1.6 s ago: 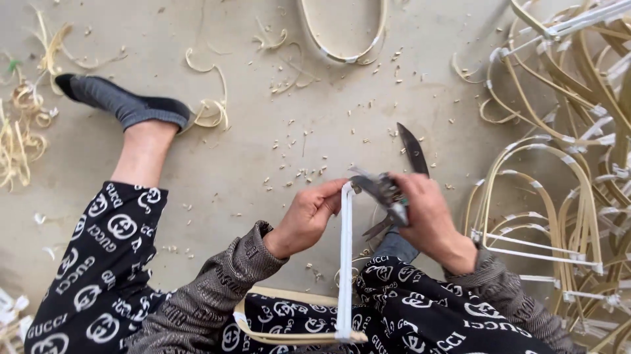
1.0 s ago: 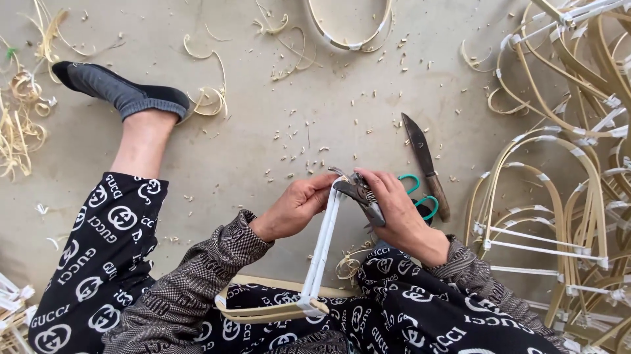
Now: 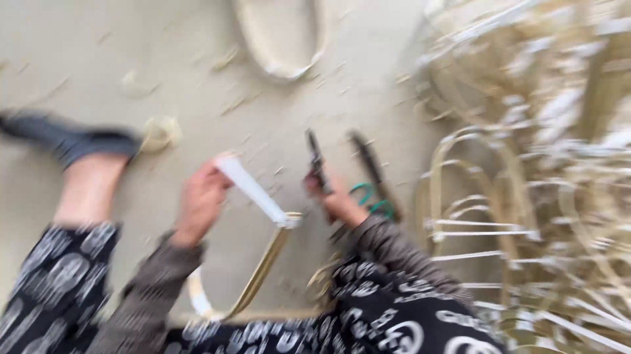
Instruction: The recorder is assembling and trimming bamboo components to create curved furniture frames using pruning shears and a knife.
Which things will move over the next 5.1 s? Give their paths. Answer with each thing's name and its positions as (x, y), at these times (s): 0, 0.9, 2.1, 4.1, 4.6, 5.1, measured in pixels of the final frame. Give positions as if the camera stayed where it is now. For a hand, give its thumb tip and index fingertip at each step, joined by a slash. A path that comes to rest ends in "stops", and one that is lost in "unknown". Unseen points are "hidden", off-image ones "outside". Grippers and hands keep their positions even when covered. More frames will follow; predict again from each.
red-handled pruning shears: (318, 172) (304, 190) (322, 198) (283, 219) stops
wooden-handled knife: (373, 172) (373, 172) (373, 172) (375, 176) (397, 152) (367, 134)
U-shaped bamboo frame with white crossbar: (246, 241) (270, 223) (267, 248) hidden hidden hidden
left hand: (221, 174)/(235, 157) (290, 195)/(296, 179) (265, 200)/(278, 187) unknown
right hand: (308, 188)/(311, 184) (283, 219)/(286, 220) (319, 209)/(322, 179) (369, 192)/(382, 172) (400, 155)/(398, 147) (365, 180)/(367, 142)

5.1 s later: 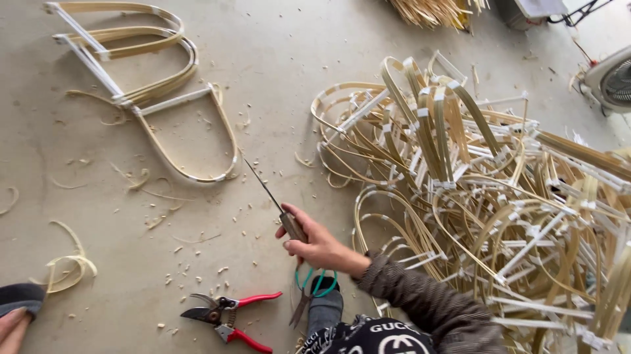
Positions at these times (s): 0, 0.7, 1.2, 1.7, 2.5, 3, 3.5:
wooden-handled knife: (279, 206) (227, 164) (170, 42) (200, 151) (295, 189) stops
U-shaped bamboo frame with white crossbar: (123, 28) (123, 28) (104, 9) (129, 144) (107, 153) (184, 188) (279, 232)
double-arched bamboo frame with white crossbars: (136, 67) (136, 67) (136, 67) (136, 158) (149, 164) stops
U-shaped bamboo frame with white crossbar: (189, 136) (178, 148) (195, 218) stops
right hand: (288, 244)/(281, 212) (232, 157)/(228, 151) (174, 59)/(171, 45) (219, 142)/(203, 135) (313, 219)/(311, 201) (323, 209)/(319, 197) (302, 222)/(299, 214)

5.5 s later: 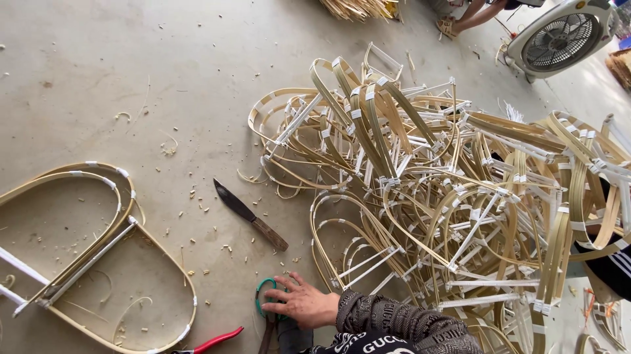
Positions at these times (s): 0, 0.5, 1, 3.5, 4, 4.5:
red-handled pruning shears: (207, 344) (207, 344) (207, 344) (207, 344) (207, 344) (194, 325)
green-handled scissors: (269, 310) (270, 318) (229, 340) (201, 322) (238, 239) (238, 239)
right hand: (300, 323)/(264, 309) (293, 329)/(272, 307) (245, 346)/(238, 329) (214, 335)/(211, 330) (221, 319)/(203, 305) (211, 338)/(183, 330)

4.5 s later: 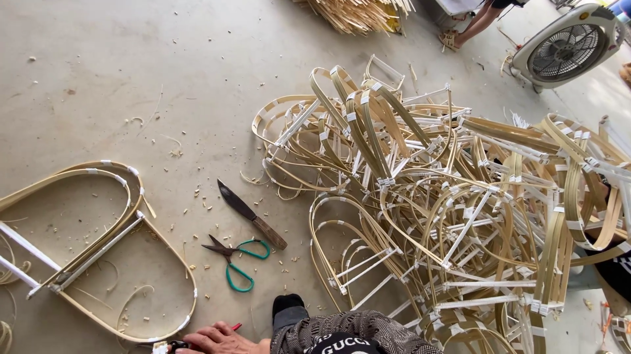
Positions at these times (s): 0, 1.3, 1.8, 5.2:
red-handled pruning shears: (192, 345) (196, 328) (217, 325) outside
left hand: (260, 343)/(208, 329) (206, 344)/(188, 333) unknown
right hand: outside/(180, 351) (217, 339)/(195, 326) (229, 347)/(212, 330) (243, 340)/(226, 322)

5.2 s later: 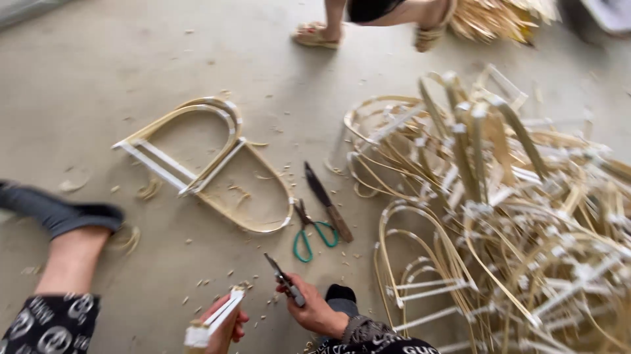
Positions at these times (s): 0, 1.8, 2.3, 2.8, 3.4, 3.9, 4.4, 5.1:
red-handled pruning shears: (288, 283) hidden hidden (309, 262) (286, 287) (278, 309) (271, 308) (309, 275)
U-shaped bamboo frame with white crossbar: (215, 323) (249, 281) (258, 277) outside outside outside outside (246, 335)
left hand: (227, 305)/(235, 294) (238, 285)/(247, 280) (253, 292)/(257, 282) (250, 310)/(255, 293) (239, 308)/(246, 289) (249, 319)/(256, 302) (243, 315)/(251, 301) (204, 301)/(208, 280)

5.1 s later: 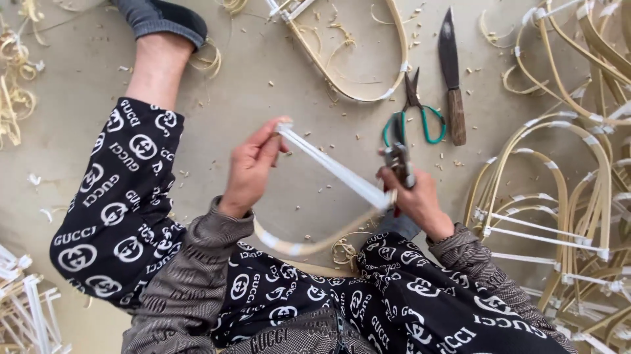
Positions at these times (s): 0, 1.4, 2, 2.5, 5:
red-handled pruning shears: (398, 159) (443, 171) (424, 175) (386, 165) hidden
U-shaped bamboo frame with white crossbar: (315, 197) (356, 201) (303, 245) (288, 211) hidden
U-shaped bamboo frame with white crossbar: (350, 44) (350, 44) (350, 44) (350, 44) (324, 123)
left hand: (282, 146)/(290, 125) (361, 156)/(359, 137) (346, 180)/(360, 168) (302, 155)/(312, 143) (262, 136)/(262, 118)
right hand: (382, 174)/(383, 165) (424, 185)/(427, 158) (415, 180)/(429, 159) (379, 189)/(389, 152) unknown

